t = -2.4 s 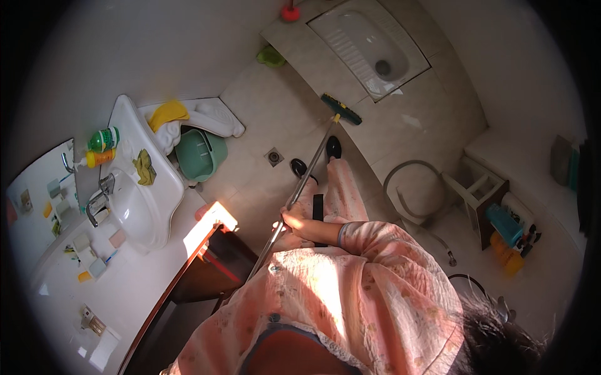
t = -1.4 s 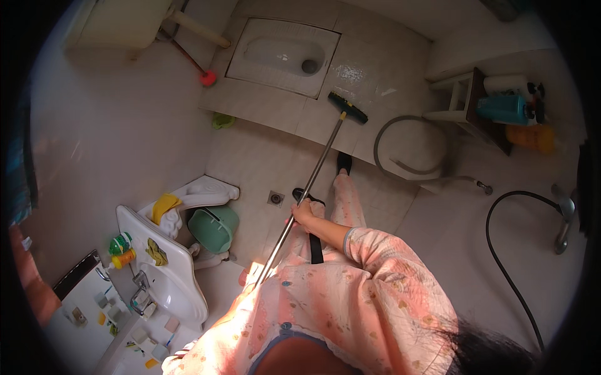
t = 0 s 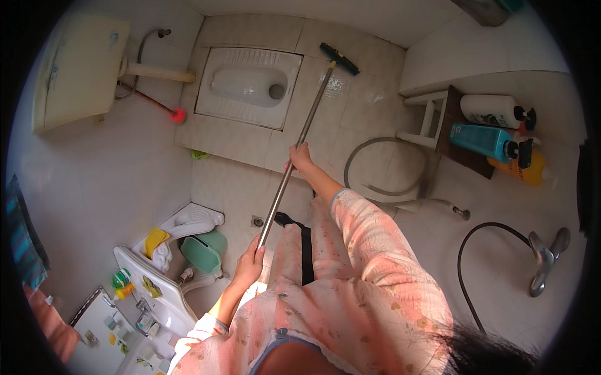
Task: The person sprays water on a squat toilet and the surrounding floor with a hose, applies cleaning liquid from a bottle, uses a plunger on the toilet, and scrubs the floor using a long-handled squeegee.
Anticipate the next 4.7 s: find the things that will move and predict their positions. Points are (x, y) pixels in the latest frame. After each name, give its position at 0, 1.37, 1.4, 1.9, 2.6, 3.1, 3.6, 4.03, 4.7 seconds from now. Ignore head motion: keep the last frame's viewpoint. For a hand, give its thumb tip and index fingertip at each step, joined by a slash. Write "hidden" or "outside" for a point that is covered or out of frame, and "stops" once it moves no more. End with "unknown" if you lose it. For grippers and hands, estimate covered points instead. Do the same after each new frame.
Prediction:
long-handled green squeegee brush: (305, 131) (323, 104) (310, 110) (320, 112) (331, 158) (289, 129) (271, 133) (261, 142) (233, 148)
left hand: (262, 248)/(259, 235) (275, 224)/(269, 203) (271, 226)/(264, 204) (279, 233)/(274, 213) (279, 262)/(279, 245) (260, 245)/(256, 229) (263, 256)/(256, 239) (267, 259)/(260, 245) (250, 254)/(249, 244)
right hand: (291, 146)/(294, 148) (305, 116)/(307, 120) (298, 117)/(300, 121) (310, 125)/(312, 128) (317, 166)/(319, 168) (279, 136)/(281, 140) (263, 143)/(267, 146) (257, 151)/(261, 153) (234, 158)/(237, 155)

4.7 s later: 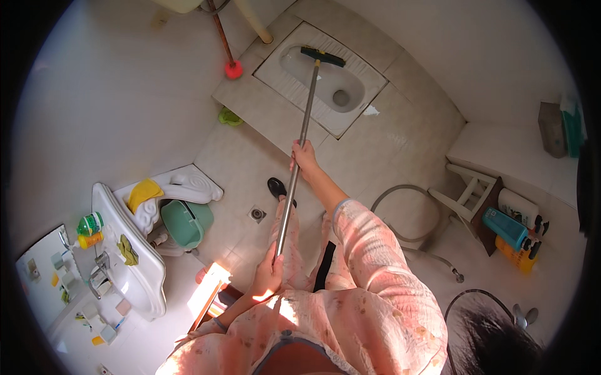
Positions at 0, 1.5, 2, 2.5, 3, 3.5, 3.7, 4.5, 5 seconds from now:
long-handled green squeegee brush: (303, 136) (278, 140) (249, 127) (251, 135) (258, 137) (265, 131) (266, 130) (291, 135) (292, 129)
left hand: (281, 259)/(277, 246) (236, 238)/(233, 223) (214, 213)/(215, 203) (217, 217)/(219, 207) (226, 227)/(225, 214) (240, 234)/(238, 220) (236, 236)/(238, 226) (217, 247)/(217, 234) (227, 241)/(235, 233)
right hand: (294, 146)/(296, 144) (281, 150)/(283, 152) (257, 133)/(259, 136) (269, 136)/(268, 140) (275, 140)/(276, 143) (274, 136)/(276, 139) (271, 140)/(274, 143) (279, 144)/(279, 150) (285, 139)/(287, 143)

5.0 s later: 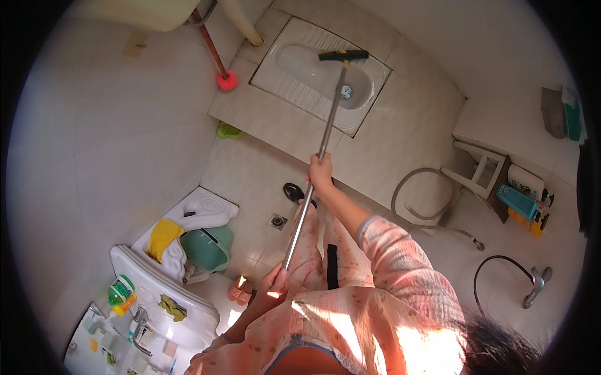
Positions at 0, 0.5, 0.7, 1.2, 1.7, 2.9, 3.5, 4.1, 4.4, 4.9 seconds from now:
long-handled green squeegee brush: (324, 145) (332, 154) (312, 143) (300, 135) (300, 136) (310, 148) (305, 123) (334, 128) (350, 136) (392, 145)
left hand: (283, 273)/(287, 261) (277, 260)/(291, 260) (265, 253)/(280, 252) (262, 242)/(276, 247) (275, 244)/(274, 262) (280, 250)/(282, 270) (281, 264)/(276, 260) (289, 260)/(295, 247) (290, 260)/(293, 245) (346, 225)/(347, 205)
right hand: (315, 154)/(317, 157) (316, 163)/(318, 165) (302, 153)/(307, 154) (293, 146)/(301, 145) (292, 149)/(299, 148) (305, 157)/(311, 156) (299, 123)/(297, 126) (324, 130)/(323, 134) (342, 140)/(337, 146) (397, 122)/(389, 125)

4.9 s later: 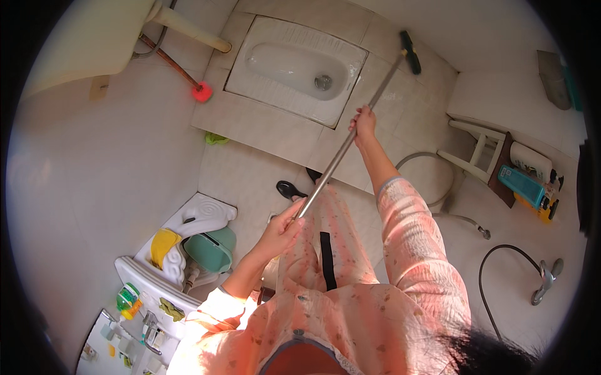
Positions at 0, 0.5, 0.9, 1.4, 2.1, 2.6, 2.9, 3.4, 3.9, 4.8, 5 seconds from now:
long-handled green squeegee brush: (355, 133) (355, 124) (296, 94) (275, 92) (291, 83) (286, 85) (275, 99) (275, 118) (276, 103) (277, 109) (270, 133)
left hand: (306, 227)/(309, 205) (301, 209)/(304, 188) (279, 215)/(277, 197) (279, 224)/(282, 211) (302, 161)/(308, 177) (296, 157)/(301, 173) (289, 181)/(295, 197) (293, 205)/(297, 219) (295, 188)/(300, 204) (307, 194)/(315, 210) (299, 221)/(308, 238)
right hand: (364, 105)/(357, 110) (364, 96)/(360, 104) (297, 76)/(298, 84) (273, 87)/(278, 95) (291, 107)/(297, 99) (285, 106)/(288, 99) (276, 131)/(280, 121) (280, 155)/(283, 146) (281, 137)/(284, 129) (287, 142)/(288, 135) (280, 168)/(281, 159)

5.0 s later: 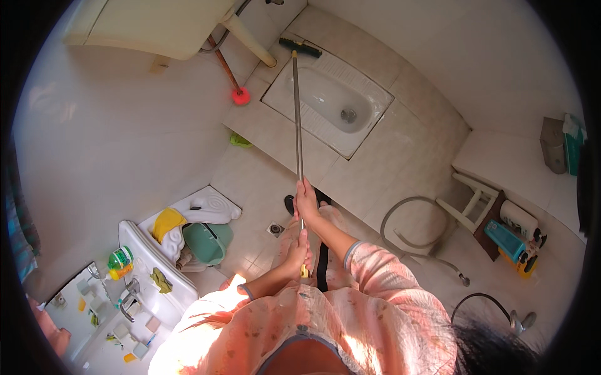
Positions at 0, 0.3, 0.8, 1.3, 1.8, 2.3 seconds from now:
long-handled green squeegee brush: (300, 150) (302, 143) (294, 158) (293, 169) (307, 160) (330, 180)
left hand: (304, 230)/(307, 246) (304, 210)/(309, 228) (296, 243)/(298, 260) (283, 258)/(282, 270) (283, 240)/(283, 261) (277, 258)/(276, 271)
right hand: (300, 181)/(302, 174) (301, 162)/(302, 156) (293, 194)/(296, 188) (284, 210)/(281, 209) (295, 192)/(292, 197) (302, 213)/(297, 214)

